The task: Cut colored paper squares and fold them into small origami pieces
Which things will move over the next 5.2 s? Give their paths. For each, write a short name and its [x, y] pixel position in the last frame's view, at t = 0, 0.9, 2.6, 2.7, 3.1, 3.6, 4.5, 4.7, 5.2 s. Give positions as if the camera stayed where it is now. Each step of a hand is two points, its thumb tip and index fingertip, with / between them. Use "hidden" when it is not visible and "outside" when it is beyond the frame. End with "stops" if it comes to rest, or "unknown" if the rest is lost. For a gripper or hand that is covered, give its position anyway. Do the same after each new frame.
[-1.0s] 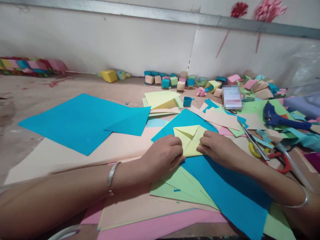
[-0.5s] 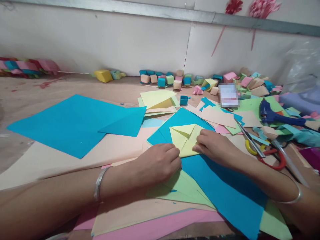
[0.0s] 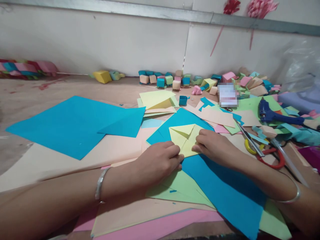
pale yellow folded origami paper: [185, 139] [185, 139] [191, 148] [185, 146] [181, 141] stops
left hand: [183, 166]/[179, 162] [183, 165]/[175, 166] [178, 155]/[167, 148] [175, 151]/[162, 148] [176, 153]/[161, 146] [175, 151]/[165, 141] [170, 162]/[169, 168] [168, 166]/[169, 172] [173, 169]/[170, 172]
right hand: [194, 146]/[203, 150] [196, 155]/[194, 161] [218, 137]/[197, 130] [216, 142]/[194, 135] [200, 153]/[194, 156] [196, 149]/[198, 152] [189, 145]/[200, 146] stops

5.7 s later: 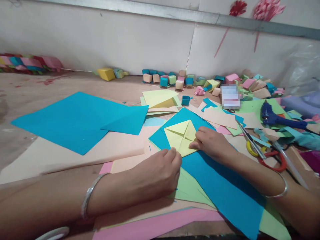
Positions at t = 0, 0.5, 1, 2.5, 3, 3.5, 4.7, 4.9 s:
left hand: [170, 169]/[168, 174] [175, 159]/[175, 164] [175, 160]/[175, 165] [179, 163]/[181, 162] [188, 171]/[187, 158] [182, 164]/[177, 167] [174, 146]/[173, 151] [172, 146]/[173, 150]
right hand: [191, 143]/[199, 143] [192, 143]/[199, 143] [191, 144]/[199, 144] [196, 148]/[207, 144] [199, 147]/[208, 144] [199, 146]/[200, 142] [197, 154]/[197, 155] [196, 148]/[198, 152]

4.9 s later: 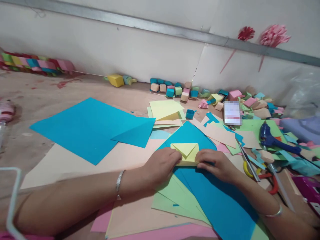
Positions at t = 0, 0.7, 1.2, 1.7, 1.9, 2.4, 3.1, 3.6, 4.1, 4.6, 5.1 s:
pale yellow folded origami paper: [186, 154] [185, 154] [185, 154] [185, 155] [184, 155] [185, 158] [185, 157] [185, 157] [185, 158] [188, 162] [187, 162]
left hand: [176, 162]/[177, 165] [178, 155]/[175, 161] [176, 156]/[173, 161] [174, 159]/[175, 149] [173, 161]/[177, 149] [172, 169]/[168, 172] [177, 162]/[168, 167] [176, 162]/[168, 162] [176, 159]/[175, 151] [178, 160]/[178, 165] [174, 175]/[176, 171]
right hand: [197, 165]/[199, 169] [195, 157]/[198, 161] [192, 156]/[197, 160] [192, 156]/[196, 160] [193, 158]/[197, 161] [196, 169]/[200, 172] [195, 162]/[204, 169] [196, 163]/[205, 165] [195, 161]/[191, 144] [198, 157]/[196, 160] [203, 167]/[196, 165]

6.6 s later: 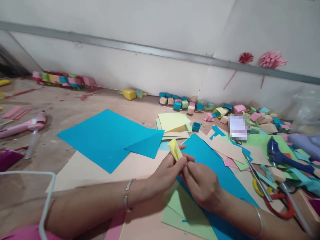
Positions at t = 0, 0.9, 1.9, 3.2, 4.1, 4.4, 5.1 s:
pale yellow folded origami paper: [176, 151] [187, 165] [193, 163] [187, 185] [191, 164] [187, 172] [188, 160]
right hand: [184, 175]/[182, 174] [195, 166]/[195, 167] [203, 159]/[203, 165] [194, 166]/[196, 176] [195, 163]/[195, 166] [196, 161]/[196, 168] [197, 161]/[193, 162]

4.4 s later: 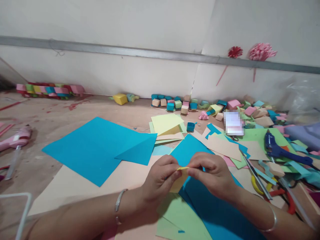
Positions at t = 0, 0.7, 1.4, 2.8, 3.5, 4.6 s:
pale yellow folded origami paper: [179, 180] [180, 167] [184, 178] [185, 178] [175, 152] [182, 164]
left hand: [181, 171]/[186, 177] [182, 168]/[177, 171] [185, 174]/[184, 176] [186, 176]/[183, 178] [179, 159]/[167, 137] [183, 167]/[183, 170]
right hand: [187, 167]/[189, 175] [189, 167]/[185, 168] [189, 176]/[187, 183] [192, 170]/[190, 179] [194, 158]/[194, 163] [184, 166]/[182, 167]

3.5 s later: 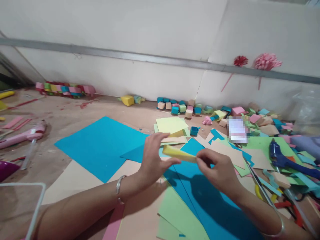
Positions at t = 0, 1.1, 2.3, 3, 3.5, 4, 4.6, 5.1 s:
pale yellow folded origami paper: [179, 155] [185, 166] [184, 165] [184, 168] [184, 170] [182, 173] [181, 181] [185, 170]
left hand: [182, 161]/[172, 139] [186, 170]/[186, 173] [187, 169]/[187, 172] [183, 168]/[186, 171] [183, 168]/[187, 168] [183, 166]/[184, 168] [185, 167]/[182, 174] [189, 175]/[185, 175]
right hand: [197, 161]/[197, 166] [188, 169]/[185, 169] [193, 169]/[189, 168] [193, 169]/[190, 170] [192, 168]/[189, 172] [190, 168]/[188, 172] [189, 166]/[189, 173] [193, 157]/[195, 161]

